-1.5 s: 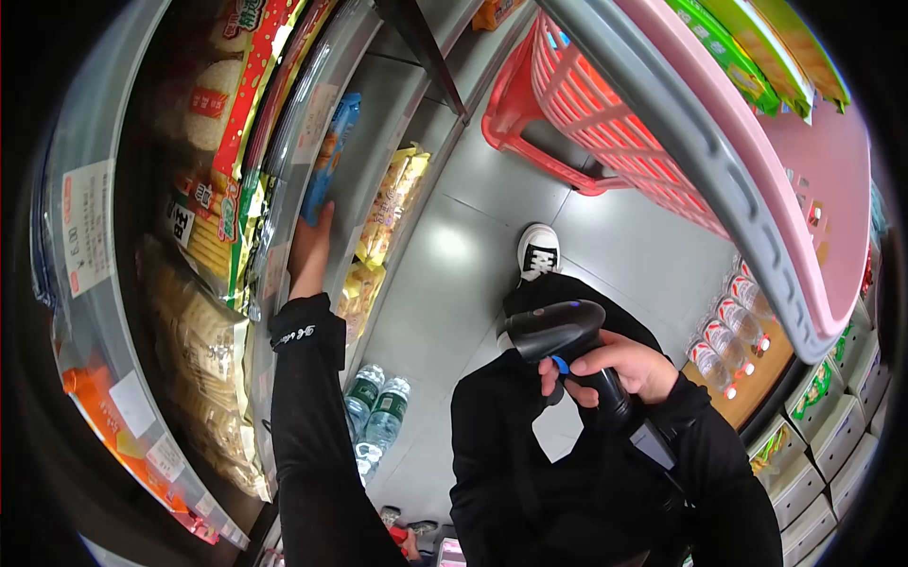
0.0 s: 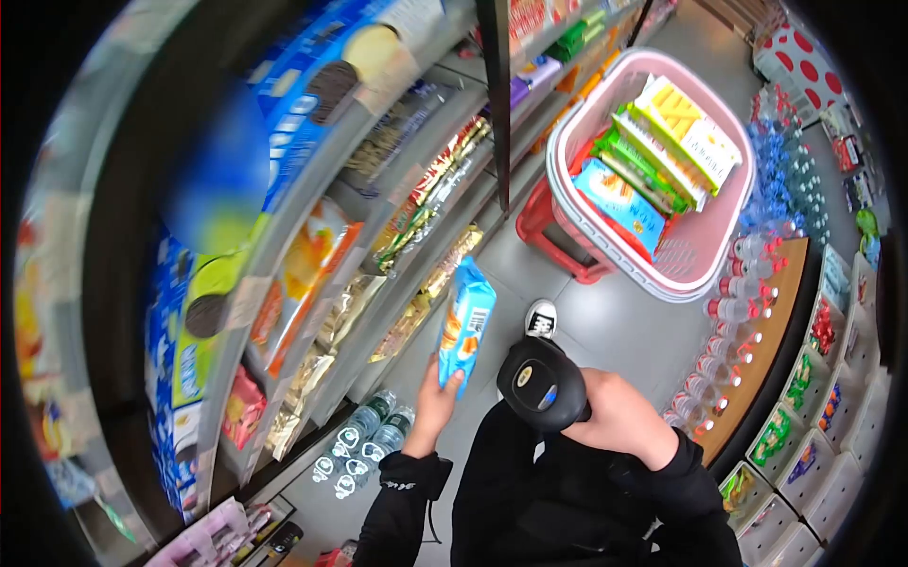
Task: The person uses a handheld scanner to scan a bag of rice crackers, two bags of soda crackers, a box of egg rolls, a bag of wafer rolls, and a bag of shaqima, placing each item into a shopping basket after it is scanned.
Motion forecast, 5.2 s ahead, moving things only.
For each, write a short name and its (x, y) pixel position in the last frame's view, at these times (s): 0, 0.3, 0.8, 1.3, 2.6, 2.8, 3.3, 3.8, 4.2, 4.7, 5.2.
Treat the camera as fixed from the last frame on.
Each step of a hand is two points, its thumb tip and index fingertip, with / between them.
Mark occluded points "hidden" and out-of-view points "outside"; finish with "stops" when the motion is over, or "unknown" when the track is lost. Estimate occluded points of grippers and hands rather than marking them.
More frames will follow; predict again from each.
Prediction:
black handheld barcode scanner: (543, 386) (531, 453) (503, 539) (748, 415) (735, 219) (737, 218) (704, 254) (529, 487) outside outside (519, 531)
light blue cracker pack: (465, 323) (466, 364) (444, 408) (507, 380) (624, 198) (627, 186) (626, 199) stops
left hand: (458, 375)/(444, 353) (454, 431)/(440, 399) (435, 486)/(410, 446) (468, 478)/(442, 433) (621, 185)/(626, 179) (643, 194)/(640, 185) (624, 348)/(622, 327) (456, 540)/(449, 520) outside/(413, 566) outside/(407, 561) (428, 539)/(417, 521)
right hand: (566, 422)/(563, 392) (562, 488)/(566, 458) outside/(533, 539) (710, 477)/(716, 422) (741, 247)/(733, 233) (742, 251)/(734, 236) (709, 302)/(706, 287) (548, 528)/(544, 499) outside outside (547, 564)/(538, 528)

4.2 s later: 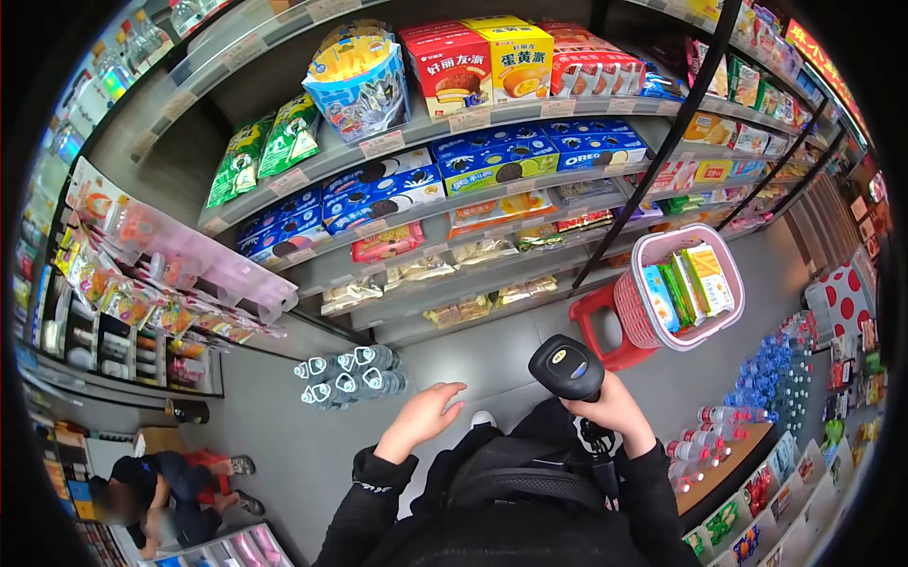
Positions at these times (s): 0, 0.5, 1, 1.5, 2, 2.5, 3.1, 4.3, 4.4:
black handheld barcode scanner: (567, 369) (555, 385) (589, 338) (584, 326) (526, 344) (487, 356) (505, 361) (530, 346) (530, 346)
left hand: (462, 407)/(463, 388) (437, 417)/(436, 402) (477, 383)/(476, 368) (486, 373)/(484, 363) (433, 379)/(435, 369) (402, 373)/(406, 365) (445, 353)/(449, 345) (461, 316)/(455, 298) (462, 317)/(455, 299)
right hand: (568, 406)/(567, 384) (557, 419)/(558, 395) (598, 362)/(594, 348) (587, 347)/(588, 337) (522, 362)/(523, 363) (481, 367)/(476, 367) (504, 367)/(493, 367) (534, 352)/(522, 351) (534, 352)/(522, 351)

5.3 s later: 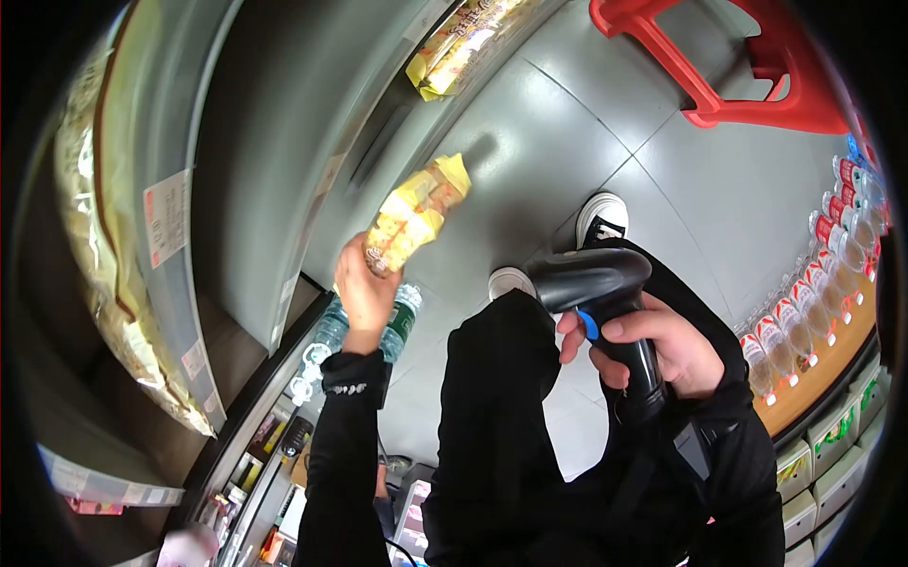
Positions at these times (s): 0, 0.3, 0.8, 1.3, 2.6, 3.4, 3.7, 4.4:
black handheld barcode scanner: (600, 291) (645, 334) hidden hidden hidden hidden hidden hidden
yellow shaqima bag: (416, 214) (430, 305) outside hidden hidden hidden hidden hidden
left hand: (393, 263)/(367, 234) (398, 363)/(362, 324) outside unknown
right hand: (615, 331)/(574, 317) (655, 392)/(605, 362) unknown

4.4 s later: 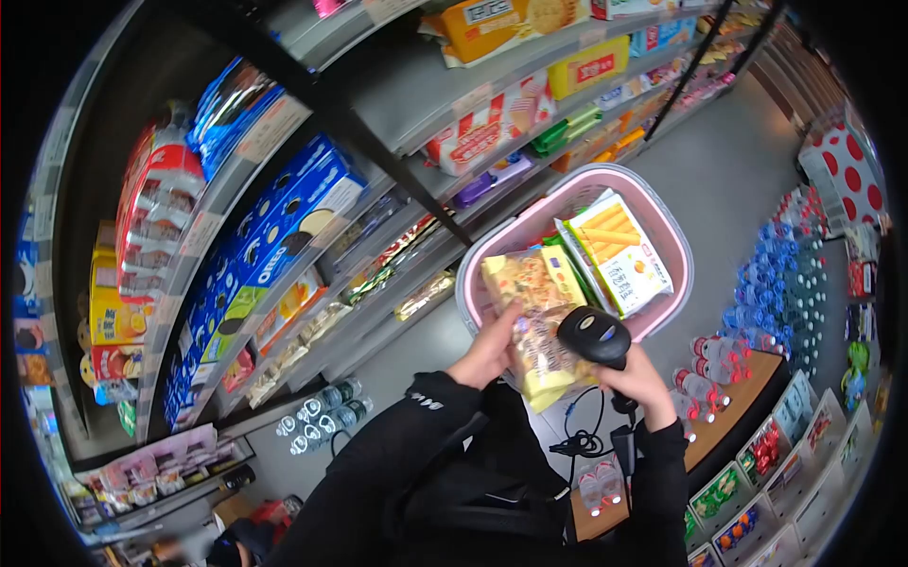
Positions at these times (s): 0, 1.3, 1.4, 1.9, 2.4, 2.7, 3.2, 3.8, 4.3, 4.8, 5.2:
black handheld barcode scanner: (594, 339) (449, 421) (419, 423) (425, 399) (467, 377) (464, 366) (469, 362) (489, 358) (499, 359) stops
left hand: (520, 302)/(526, 305) (402, 387)/(413, 379) (387, 397)/(397, 391) (380, 396)/(386, 392) (408, 364)/(412, 360) (399, 351)/(401, 346) (398, 343)/(399, 338) (415, 313)/(404, 299) (412, 312)/(404, 295) (426, 305)/(414, 285) (424, 309)/(414, 294)
right hand: (595, 374)/(591, 347) (451, 454)/(451, 410) (425, 454)/(423, 422) (426, 412)/(425, 409) (468, 389)/(461, 382) (466, 376)/(460, 374) (472, 371)/(466, 371) (492, 367)/(487, 367) (501, 370)/(497, 369) stops

